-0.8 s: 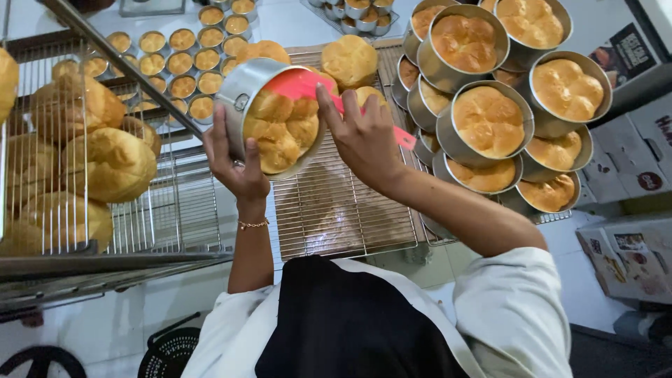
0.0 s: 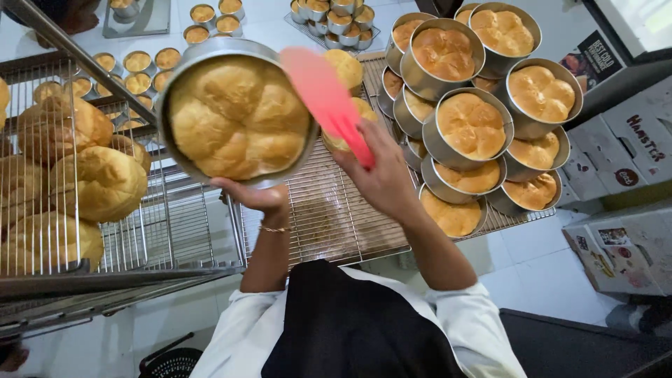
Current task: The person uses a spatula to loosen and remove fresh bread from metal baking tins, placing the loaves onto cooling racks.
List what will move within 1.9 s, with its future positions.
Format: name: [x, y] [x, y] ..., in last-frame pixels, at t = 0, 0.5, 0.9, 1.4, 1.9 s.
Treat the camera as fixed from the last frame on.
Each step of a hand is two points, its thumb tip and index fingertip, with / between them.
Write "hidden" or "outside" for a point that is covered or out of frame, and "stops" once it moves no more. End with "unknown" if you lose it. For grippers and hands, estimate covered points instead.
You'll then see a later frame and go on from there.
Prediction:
round metal baking tin with bread: [237, 113] [304, 134] [268, 117] [271, 112] [252, 110]
pink plastic spatula: [329, 103] [365, 52] [325, 105] [318, 112] [311, 125]
left hand: [212, 186]/[210, 151] [249, 151]/[237, 125] [216, 135]/[211, 110] [226, 142]/[211, 110] [204, 146]/[189, 112]
right hand: [338, 153]/[357, 118] [341, 115]/[335, 84] [367, 145]/[343, 116] [319, 129]/[295, 87] [318, 152]/[292, 108]

